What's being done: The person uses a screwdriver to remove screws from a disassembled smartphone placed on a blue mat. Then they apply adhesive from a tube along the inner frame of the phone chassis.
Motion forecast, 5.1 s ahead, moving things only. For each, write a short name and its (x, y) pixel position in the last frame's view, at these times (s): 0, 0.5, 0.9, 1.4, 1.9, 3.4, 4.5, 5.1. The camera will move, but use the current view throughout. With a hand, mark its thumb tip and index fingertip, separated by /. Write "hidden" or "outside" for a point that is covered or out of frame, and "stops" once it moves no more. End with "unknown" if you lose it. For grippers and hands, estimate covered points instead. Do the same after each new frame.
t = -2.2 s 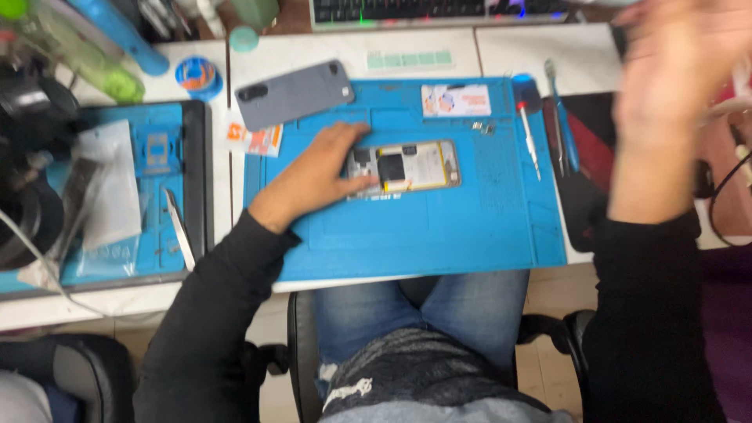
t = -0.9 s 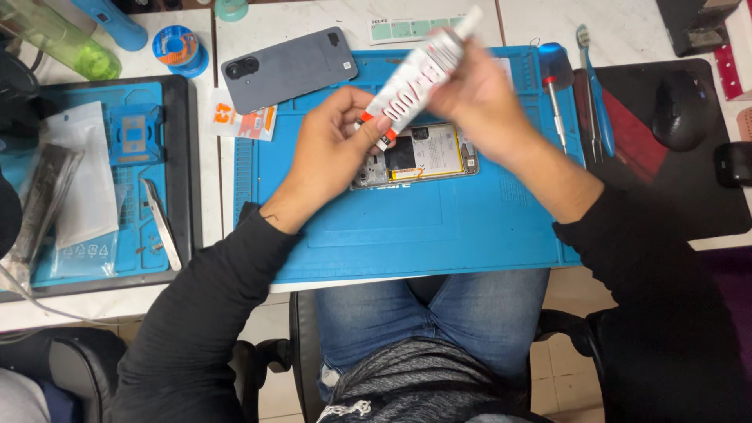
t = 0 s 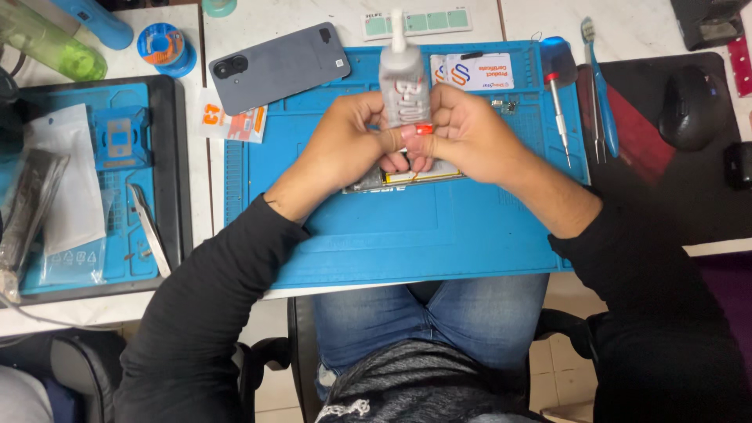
B-7000 glue tube: (405, 88) (426, 98) (413, 102) (419, 110) (433, 109) (417, 69) (427, 88) (427, 86)
small white glue cap: (398, 26) (453, 19) (423, 17) (435, 32) (458, 35) hidden (461, 44) (442, 25)
left hand: (413, 129)/(416, 123) (413, 133)/(412, 136) (409, 133)/(416, 139) (414, 132)/(428, 127) (422, 130)/(416, 139) (420, 124)/(411, 124) (416, 131)/(401, 127) (419, 133)/(414, 121)
right hand: (411, 139)/(411, 120) (418, 134)/(408, 114) (422, 137)/(408, 116) (420, 135)/(409, 116) (431, 126)/(416, 113) (427, 128)/(428, 129) (433, 123)/(412, 103) (437, 112)/(414, 109)

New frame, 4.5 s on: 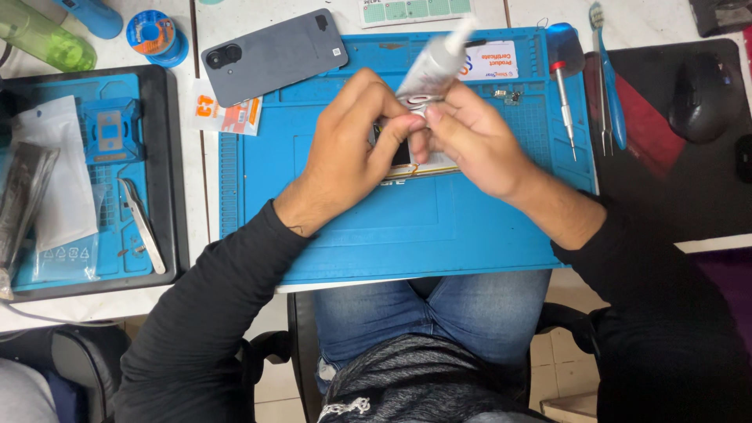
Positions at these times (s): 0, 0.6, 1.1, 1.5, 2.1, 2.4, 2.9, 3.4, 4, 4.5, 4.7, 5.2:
B-7000 glue tube: (428, 78) (427, 75) (428, 92) (446, 99) (440, 112) (442, 108) (454, 91) (451, 95) (453, 99) (461, 96) (457, 99) (447, 109)
small white glue cap: (463, 31) (444, 11) (400, 36) (400, 84) (379, 82) (369, 81) (355, 79) hidden hidden hidden hidden hidden
left hand: (416, 122)/(401, 118) (420, 125)/(415, 112) (428, 130)/(401, 94) (395, 118)/(387, 70) (406, 117)/(399, 114) (402, 107)/(395, 113) (363, 81)/(354, 65) (404, 101)/(393, 100) (396, 104)/(386, 102) (398, 106)/(395, 91) (402, 113)/(398, 105) (399, 122)/(398, 111)
right hand: (434, 114)/(413, 93) (438, 102)/(415, 100) (443, 109)/(427, 86) (443, 106)/(424, 75) (444, 101)/(421, 94) (429, 112)/(414, 92) (437, 90)/(427, 72) (439, 95)/(423, 80) (444, 93)/(425, 85) (447, 93)/(428, 78) (445, 98)/(427, 82) (442, 100)/(420, 100)

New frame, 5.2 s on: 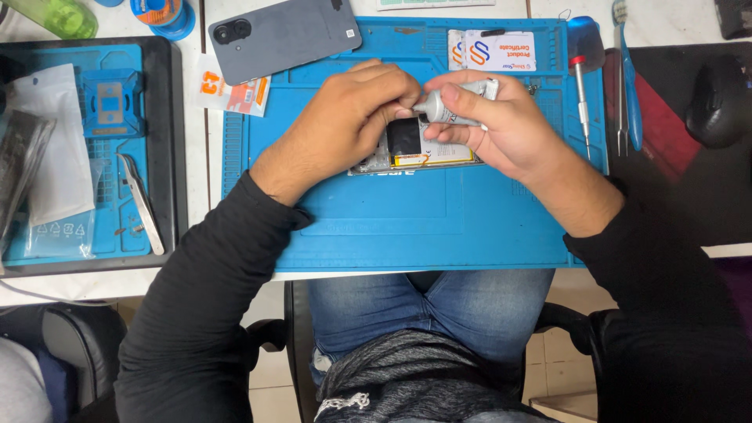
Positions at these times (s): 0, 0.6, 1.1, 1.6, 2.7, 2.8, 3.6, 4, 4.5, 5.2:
B-7000 glue tube: (458, 101) (462, 104) (472, 97) (463, 97) (464, 95) stops
left hand: (410, 111)/(409, 99) (404, 79)/(396, 75) (389, 65)/(390, 71) (403, 106)/(397, 100) (405, 93)/(404, 102) (405, 88)/(401, 101) (363, 55)/(361, 73) (411, 95)/(404, 79) (404, 91)/(401, 79) (399, 88)/(409, 82)
right hand: (454, 91)/(431, 90) (436, 105)/(435, 72) (446, 99)/(446, 65) (453, 99)/(433, 80) (455, 96)/(434, 78) (454, 95)/(434, 77) (447, 100)/(434, 74) (454, 92)/(439, 66) (455, 87)/(439, 65) (465, 82)/(442, 66)

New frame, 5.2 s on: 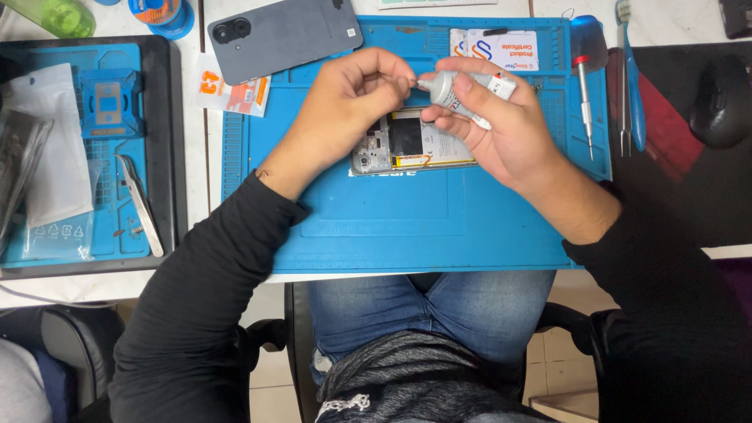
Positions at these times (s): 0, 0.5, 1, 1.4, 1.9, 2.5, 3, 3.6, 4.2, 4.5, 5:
B-7000 glue tube: (470, 92) (470, 92) (471, 95) (466, 101) (514, 79) (435, 164) (437, 183) (430, 189) stops
open smartphone chassis: (418, 140) (418, 140) (418, 140) (418, 140) (418, 140) (441, 150) stops
left hand: (399, 87)/(410, 81) (409, 89)/(406, 83) (398, 87)/(399, 95) (398, 85)/(399, 106) (376, 190)/(382, 77) (378, 206)/(400, 116) (378, 204)/(395, 123) (376, 204)/(393, 126) (373, 204)/(392, 127) stops
right hand: (466, 81)/(443, 65) (463, 85)/(441, 67) (460, 92)/(439, 75) (456, 101)/(434, 83) (509, 69)/(491, 57) (425, 180)/(413, 156) (425, 205)/(413, 175) (418, 211)/(406, 181) (418, 212)/(405, 182) (418, 207)/(403, 183) (420, 205)/(404, 181)

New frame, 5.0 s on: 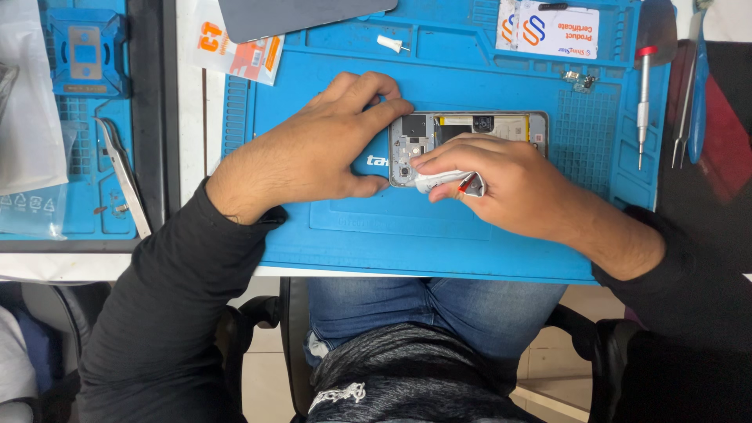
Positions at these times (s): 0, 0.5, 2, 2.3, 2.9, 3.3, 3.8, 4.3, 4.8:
B-7000 glue tube: (448, 180) (454, 179) (457, 181) (451, 182) (456, 182) (450, 180) (462, 184) stops
right hand: (435, 195)/(421, 168) (439, 198)/(426, 169) (445, 195)/(429, 171) (441, 196)/(426, 172) (440, 199)/(430, 172) (434, 199)/(426, 170) (446, 202)/(434, 173) stops

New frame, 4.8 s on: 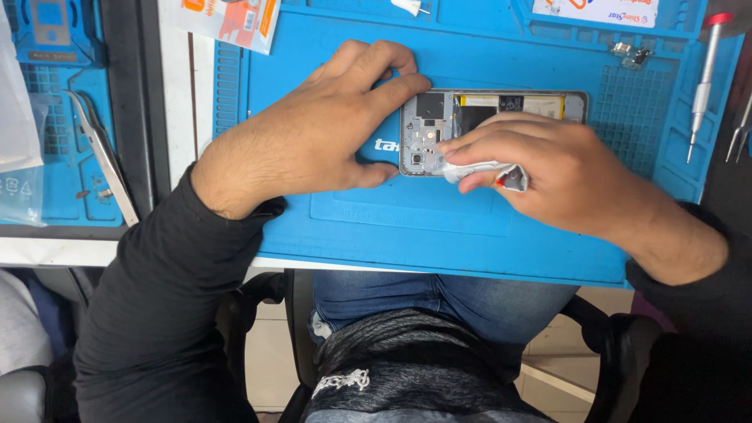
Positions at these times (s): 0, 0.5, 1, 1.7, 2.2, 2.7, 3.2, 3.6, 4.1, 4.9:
B-7000 glue tube: (483, 169) (495, 174) (493, 173) (490, 173) (494, 173) (494, 177) (500, 182) (496, 182) (513, 189) (513, 189)
left hand: (386, 177)/(425, 84) (387, 176)/(424, 84) (385, 178)/(421, 84) (380, 180)/(417, 88) (381, 181)/(420, 89) (383, 182)/(419, 87) (381, 183)/(421, 88) (383, 185)/(421, 89) (382, 187)/(420, 90) (386, 193)/(415, 90)
right hand: (462, 190)/(451, 160) (477, 192)/(469, 166) (470, 194)/(465, 166) (479, 190)/(466, 165) (482, 190)/(469, 165) (477, 194)/(469, 168) (489, 191)/(476, 171) (487, 192)/(472, 171) (504, 198)/(488, 175) (504, 196)/(488, 175)

